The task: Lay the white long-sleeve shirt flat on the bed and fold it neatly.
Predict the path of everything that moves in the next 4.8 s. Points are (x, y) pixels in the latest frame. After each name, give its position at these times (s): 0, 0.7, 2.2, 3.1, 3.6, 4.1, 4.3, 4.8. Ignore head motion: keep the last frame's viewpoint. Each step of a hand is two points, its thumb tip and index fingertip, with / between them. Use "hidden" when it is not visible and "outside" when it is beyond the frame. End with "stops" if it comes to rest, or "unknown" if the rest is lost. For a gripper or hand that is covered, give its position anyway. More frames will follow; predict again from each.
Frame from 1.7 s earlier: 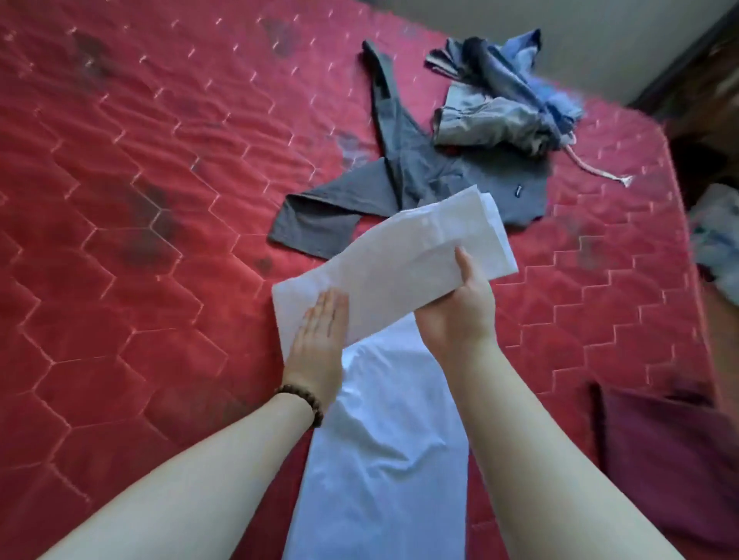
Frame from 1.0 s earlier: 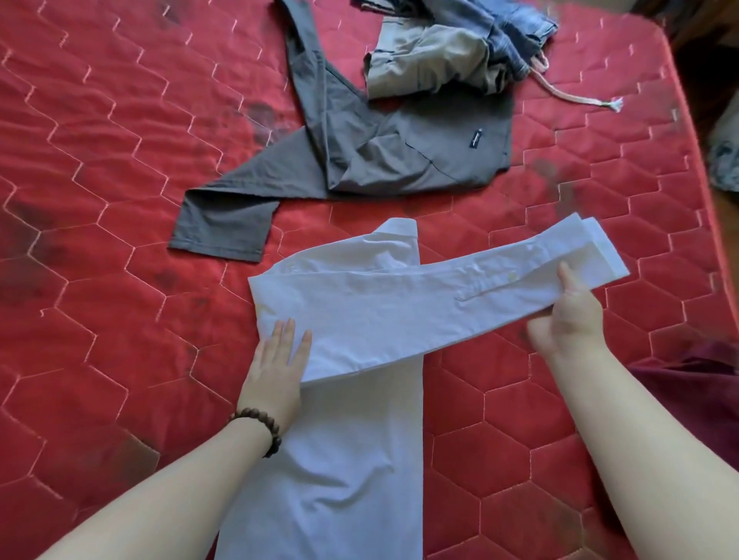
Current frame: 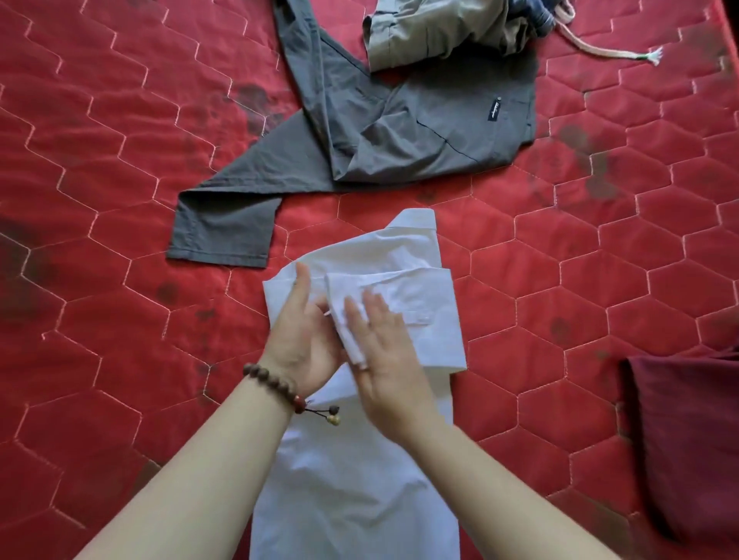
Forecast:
white long-sleeve shirt: (358, 410) (353, 403) (358, 477) (354, 513) (363, 435) (360, 417) (358, 410) (360, 402)
left hand: (328, 266)/(373, 292) (287, 330)/(272, 297) outside/(326, 540) outside (283, 508)/(279, 534) (276, 436)/(274, 457) (275, 438)/(280, 447) (347, 461)/(349, 414)
right hand: (353, 348)/(353, 297) (377, 349)/(379, 313) outside/(387, 554) outside (431, 512)/(427, 513) (442, 441)/(436, 438) (440, 459)/(444, 470) (359, 452)/(370, 406)

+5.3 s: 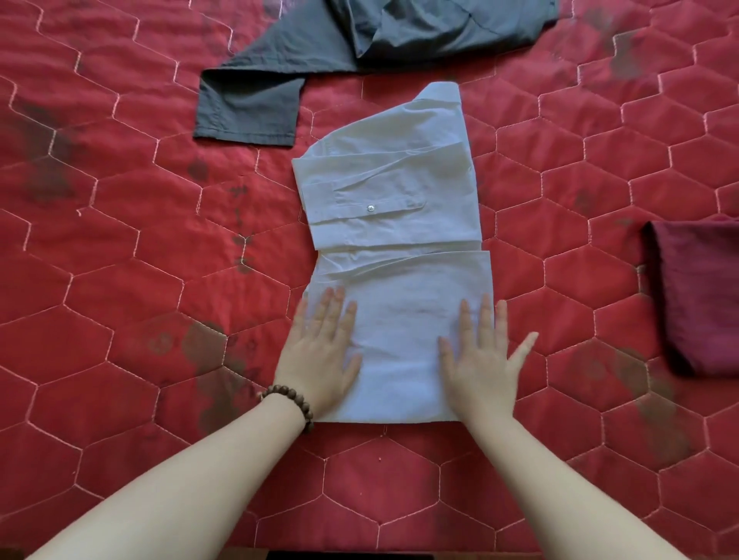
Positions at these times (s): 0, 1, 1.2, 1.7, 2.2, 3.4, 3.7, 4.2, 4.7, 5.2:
white long-sleeve shirt: (398, 266) (396, 266) (394, 264) (409, 194) (398, 170) (404, 171) (418, 188) (413, 185) (408, 181) (399, 186)
left hand: (359, 349)/(347, 301) (309, 316)/(363, 316) (311, 341)/(353, 316) (321, 215)/(332, 220) (313, 149)/(322, 172) (327, 217)/(331, 227) (292, 228)/(305, 245) (335, 230)/(324, 240) (320, 162)/(317, 178) (389, 188)/(365, 150)
right hand: (443, 336)/(464, 301) (508, 324)/(456, 306) (496, 350)/(448, 317) (478, 224)/(480, 233) (473, 180)/(468, 192) (491, 220)/(484, 230) (505, 228)/(497, 238) (489, 175)/(492, 173) (472, 120)/(468, 124) (403, 168)/(400, 142)

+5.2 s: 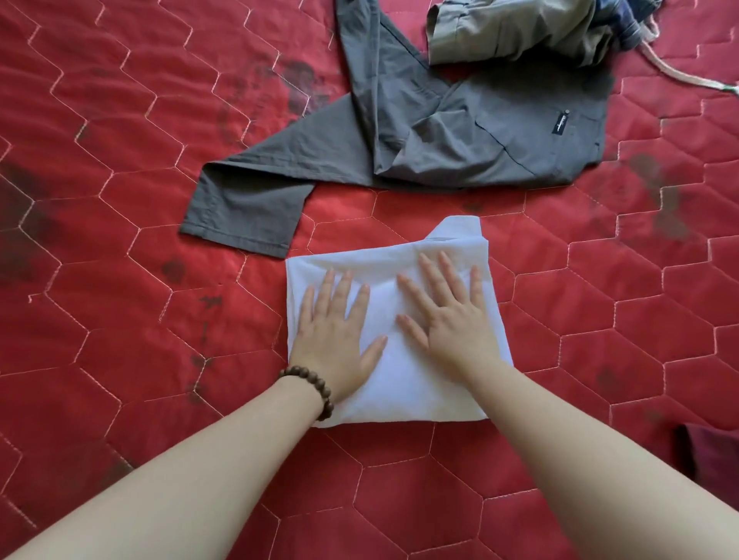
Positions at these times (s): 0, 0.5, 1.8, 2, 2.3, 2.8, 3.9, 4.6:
white long-sleeve shirt: (393, 329) (393, 331) (370, 488) (419, 526) (679, 557) outside outside outside
left hand: (381, 332)/(362, 280) (374, 333)/(367, 289) (294, 457)/(307, 401) (352, 473)/(367, 407) (603, 517)/(609, 438) outside outside/(724, 462) outside
right hand: (400, 313)/(404, 275) (411, 305)/(416, 267) (445, 511)/(462, 442) (509, 536)/(510, 460) outside outside outside outside

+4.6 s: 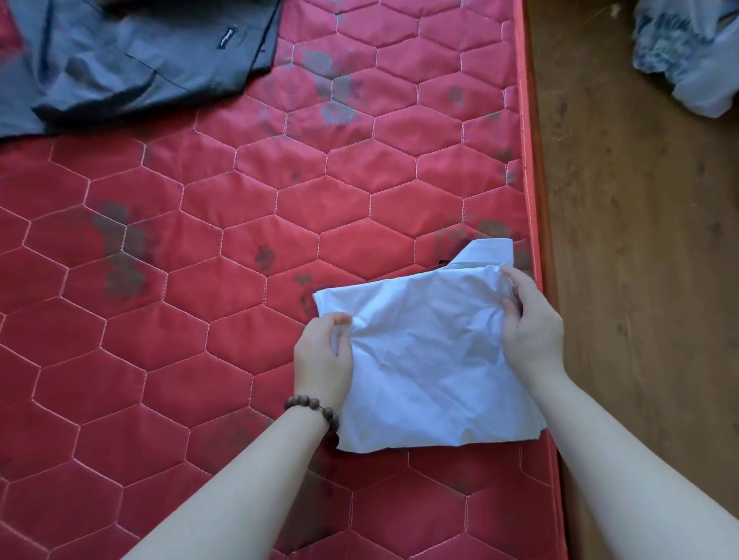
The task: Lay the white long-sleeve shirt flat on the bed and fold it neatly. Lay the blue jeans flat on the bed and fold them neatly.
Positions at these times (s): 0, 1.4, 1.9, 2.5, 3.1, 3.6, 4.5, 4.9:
white long-sleeve shirt: (427, 356) (420, 350) (420, 354) (483, 261) stops
left hand: (342, 327)/(349, 315) (409, 425)/(397, 362) (400, 419)/(384, 352) outside/(298, 491) unknown
right hand: (510, 300)/(503, 266) (433, 386)/(441, 344) (441, 378)/(454, 336) outside unknown

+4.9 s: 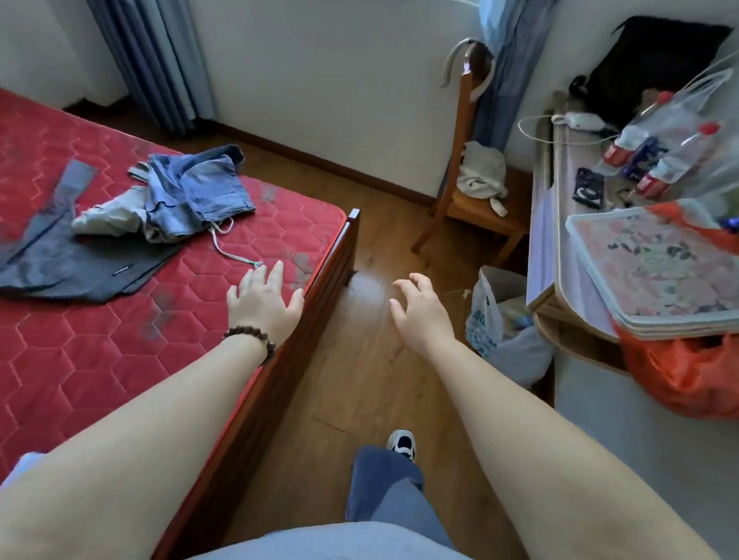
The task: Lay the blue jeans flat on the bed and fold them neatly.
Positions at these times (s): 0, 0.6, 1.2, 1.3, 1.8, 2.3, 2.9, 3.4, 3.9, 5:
blue jeans: (194, 191) (194, 191) (194, 191) (194, 191) (194, 191) (194, 191) (195, 188) (184, 147) (147, 29) outside
left hand: (297, 289)/(276, 261) (275, 244)/(243, 236) (194, 200)/(159, 199) (188, 197)/(153, 196) (173, 187)/(141, 191) (189, 213)/(159, 212) (184, 234)/(176, 225) (144, 169)/(146, 171) outside outside
right hand: (391, 296)/(395, 281) (349, 215)/(342, 209) (269, 165)/(258, 166) (260, 161)/(251, 163) (220, 155)/(212, 157) (218, 198)/(208, 192) (233, 218)/(206, 206) (217, 142)/(213, 145) outside outside

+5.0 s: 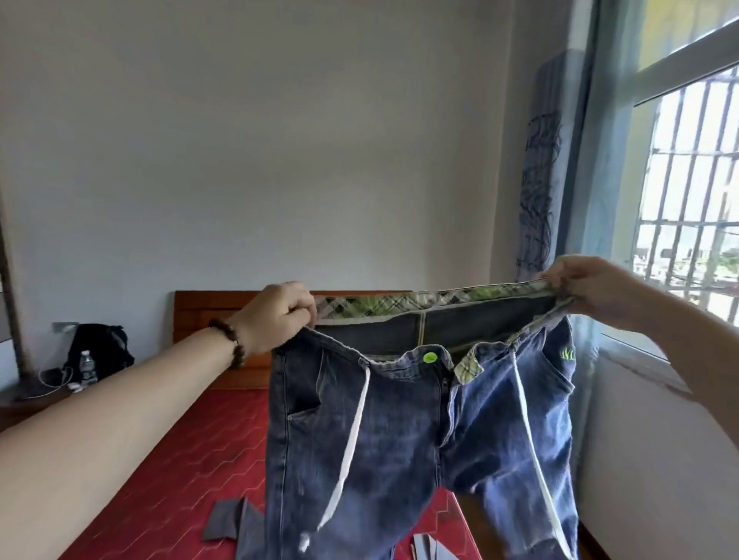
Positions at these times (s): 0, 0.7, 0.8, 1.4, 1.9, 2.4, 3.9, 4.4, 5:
blue jeans: (421, 439) (390, 424) (387, 419) (410, 416) (400, 433) (400, 449) (366, 433) (335, 467) (350, 470)
left hand: (312, 314)/(312, 329) (277, 305)/(274, 306) (274, 301)/(262, 305) (252, 294)/(248, 296) (300, 313)/(305, 329) (416, 315)/(378, 289) (336, 327)/(328, 321) (324, 378)/(295, 358) (308, 513)/(294, 509)
right hand: (556, 295)/(552, 290) (512, 336)/(513, 326) (511, 320)/(521, 322) (543, 300)/(544, 296) (488, 308)/(494, 315) (450, 267)/(395, 296) (413, 337)/(437, 278) (324, 344)/(328, 319) (318, 346)/(316, 322)

